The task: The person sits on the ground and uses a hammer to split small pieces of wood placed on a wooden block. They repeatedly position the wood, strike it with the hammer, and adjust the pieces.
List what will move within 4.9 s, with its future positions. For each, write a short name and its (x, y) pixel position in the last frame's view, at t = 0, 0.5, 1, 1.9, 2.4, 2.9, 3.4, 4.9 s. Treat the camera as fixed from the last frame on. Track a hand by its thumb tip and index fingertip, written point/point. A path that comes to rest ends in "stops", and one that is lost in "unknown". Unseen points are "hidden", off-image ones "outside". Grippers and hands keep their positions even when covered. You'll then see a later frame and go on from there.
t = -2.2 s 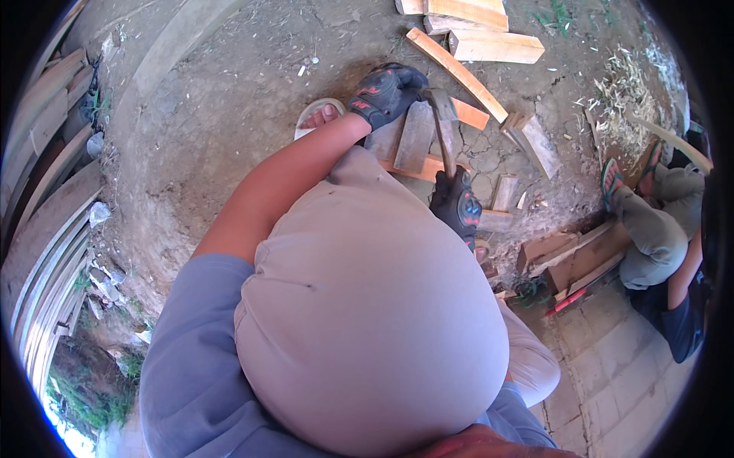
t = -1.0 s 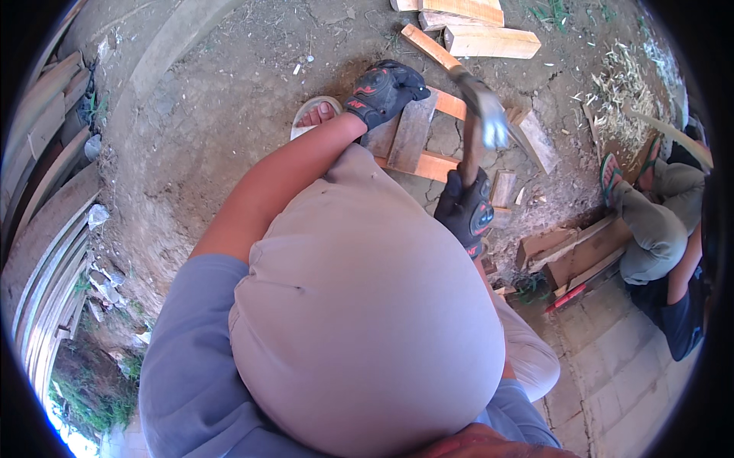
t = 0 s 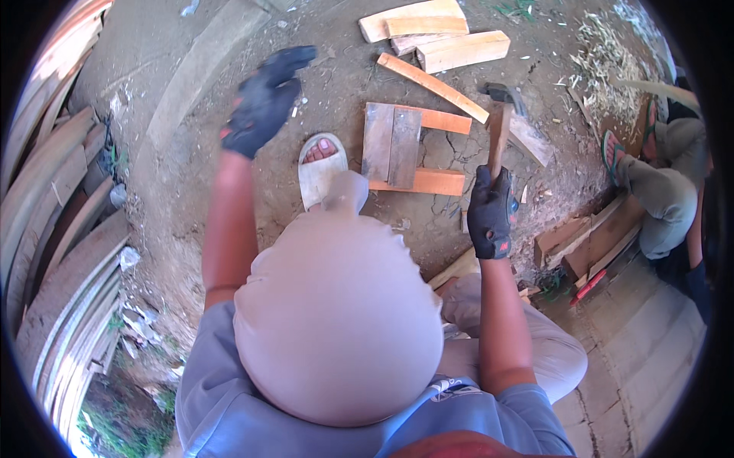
claw hammer with wooden handle: (498, 140) (472, 154) (448, 137) (450, 135) (450, 134) (473, 148) (448, 152) (446, 155)
left hand: (300, 83)/(310, 56) (318, 111)/(312, 101) (397, 144)/(360, 110) (400, 146)/(356, 111) (405, 172)/(408, 139) (417, 191)/(426, 175) (422, 189)/(426, 174) (424, 183)/(429, 171)
right hand: (482, 169)/(489, 177) (449, 181)/(461, 188) (412, 161)/(426, 164) (414, 161)/(429, 164) (421, 161)/(433, 166) (465, 181)/(474, 182) (451, 184)/(458, 174) (446, 178)/(450, 175)

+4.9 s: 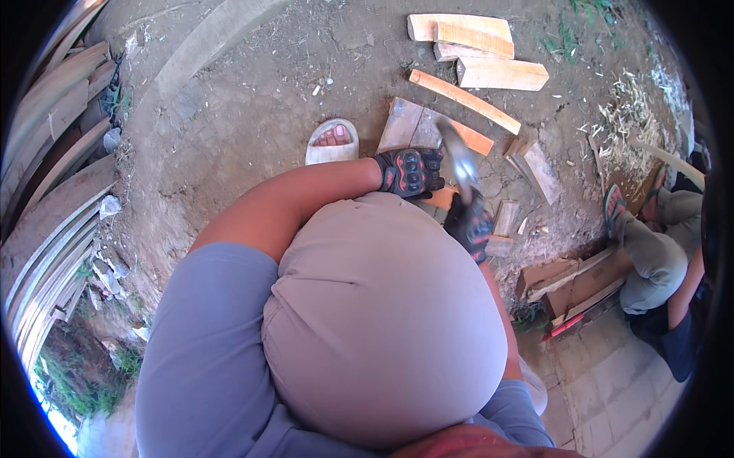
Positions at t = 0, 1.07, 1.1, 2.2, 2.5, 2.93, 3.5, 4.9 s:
claw hammer with wooden handle: (461, 172) (465, 169) (452, 160) (443, 159) (464, 171) (457, 154) (460, 167) (438, 129)
grey planks nailed to an orange wood piece: (413, 134) (418, 132) (416, 132) (417, 130) (418, 130) (416, 129) (417, 132) (405, 107)
left hand: (430, 194)/(438, 183) (430, 193)/(437, 184) (430, 193)/(436, 184) (432, 190)/(444, 184) (429, 187)/(440, 181) (429, 188)/(439, 179) (429, 194)/(435, 185) (397, 94)/(371, 70)
right hand: (456, 194)/(460, 192) (452, 191)/(461, 188) (449, 190)/(458, 188) (450, 199)/(456, 194) (451, 191)/(458, 186) (453, 186)/(463, 180) (455, 193)/(464, 192) (424, 153)/(439, 159)

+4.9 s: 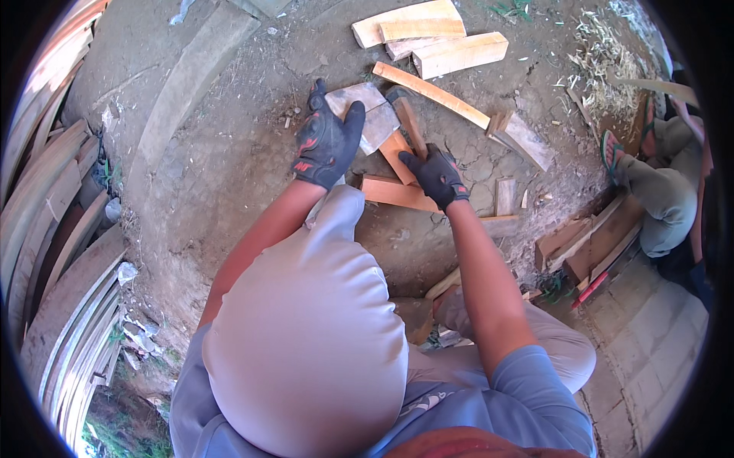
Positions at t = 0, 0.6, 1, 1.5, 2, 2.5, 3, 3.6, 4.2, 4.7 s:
claw hammer with wooden handle: (412, 128) (415, 133) (421, 127) (439, 129) (436, 136) (419, 143) (397, 149) (432, 155) (406, 143) (433, 136)
grey planks nailed to an orange wood piece: (369, 118) (380, 116) (380, 118) (375, 117) (348, 128) (340, 135) stops
left hand: (357, 109)/(327, 92) (370, 92)/(353, 74) (369, 91)/(356, 76) (359, 97)/(345, 79) (319, 127)/(303, 122) (321, 137)/(282, 140) (325, 137)/(289, 145) (309, 136)/(290, 149) stops
right hand: (404, 155)/(422, 156) (426, 165)/(433, 155) (428, 164)/(435, 156) (435, 168)/(442, 156) (435, 170)/(442, 157) (414, 180)/(421, 169) (410, 184)/(417, 175) (415, 186)/(423, 179) (406, 181)/(417, 177) (417, 177)/(428, 176)

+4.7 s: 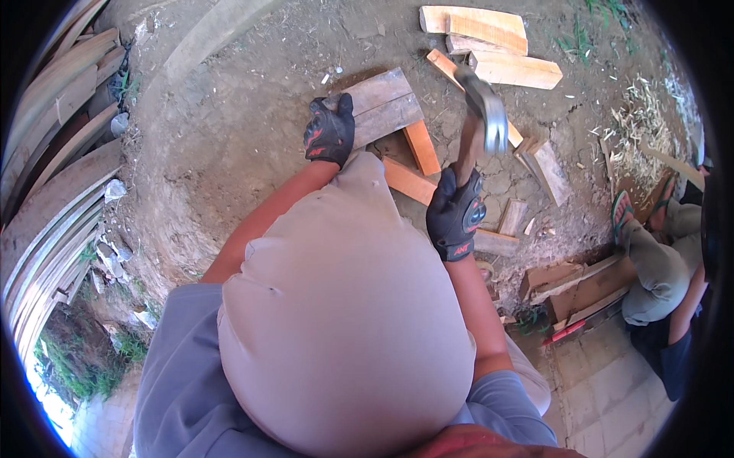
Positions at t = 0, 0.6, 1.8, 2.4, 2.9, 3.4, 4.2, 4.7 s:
claw hammer with wooden handle: (471, 137) (431, 134) (583, 256) (551, 251) (536, 235) (481, 236) stops
grey planks nailed to an orange wood piece: (377, 109) (380, 107) (386, 111) (418, 131) (427, 168) stops
left hand: (347, 98)/(324, 105) (355, 94)/(328, 104) (354, 124)/(340, 105) (374, 154)/(360, 136) (552, 116)/outside (484, 306)/(504, 295) (616, 312)/(603, 249) (623, 269)/(626, 205)
right hand: (445, 171)/(454, 173) (426, 168)/(437, 176) (566, 286)/(554, 296) (544, 279)/(543, 279) (519, 266)/(522, 263) (476, 402)/(507, 379) (539, 376)/(560, 387) (634, 294)/(611, 260)

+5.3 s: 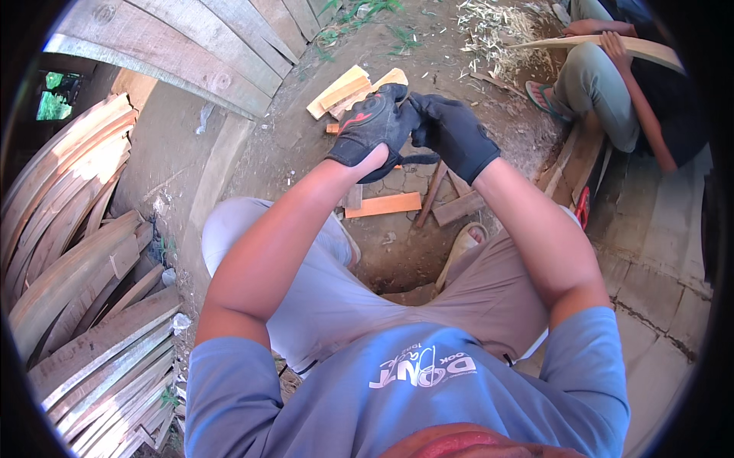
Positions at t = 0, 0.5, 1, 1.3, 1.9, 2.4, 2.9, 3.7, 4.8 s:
left hand: (417, 117)/(399, 97) (444, 140)/(428, 116) (334, 84)/(354, 66) (345, 81)/(381, 62) (392, 83)/(420, 62) (384, 70)/(410, 57) (418, 64)/(440, 72) (407, 66)/(431, 64) (455, 97)/(468, 82)
right hand: (419, 98)/(409, 107) (401, 92)/(402, 108) (397, 89)/(380, 108) (389, 93)/(369, 115) (409, 75)/(391, 84) (408, 74)/(398, 86) (409, 74)/(399, 85) (439, 62)/(425, 57) (437, 64)/(427, 68)

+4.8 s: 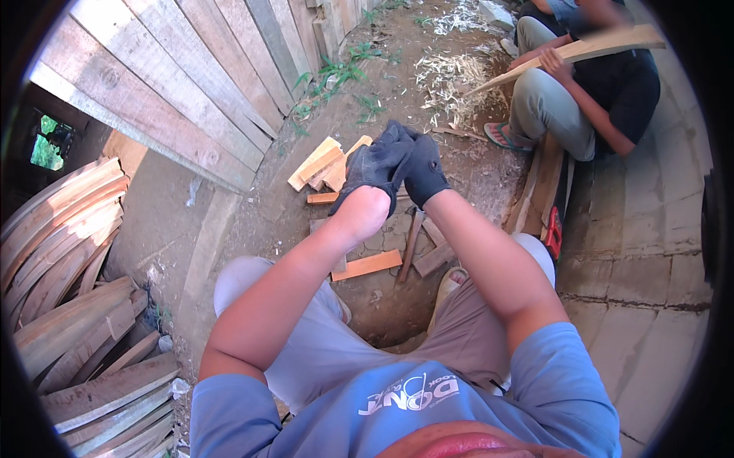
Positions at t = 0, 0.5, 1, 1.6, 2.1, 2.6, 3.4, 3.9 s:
left hand: (406, 158)/(416, 143) (373, 136)/(391, 127) (371, 128)/(390, 123) (395, 144)/(413, 135) (373, 152)/(383, 132) (376, 172)/(377, 182) (402, 156)/(381, 188) (405, 157)/(380, 190)
right hand: (393, 129)/(385, 134) (391, 126)/(385, 128) (392, 122)/(377, 121) (396, 127)/(393, 127) (399, 114)/(376, 132) (385, 119)/(372, 129) (388, 119)/(375, 123) (387, 119)/(375, 119)

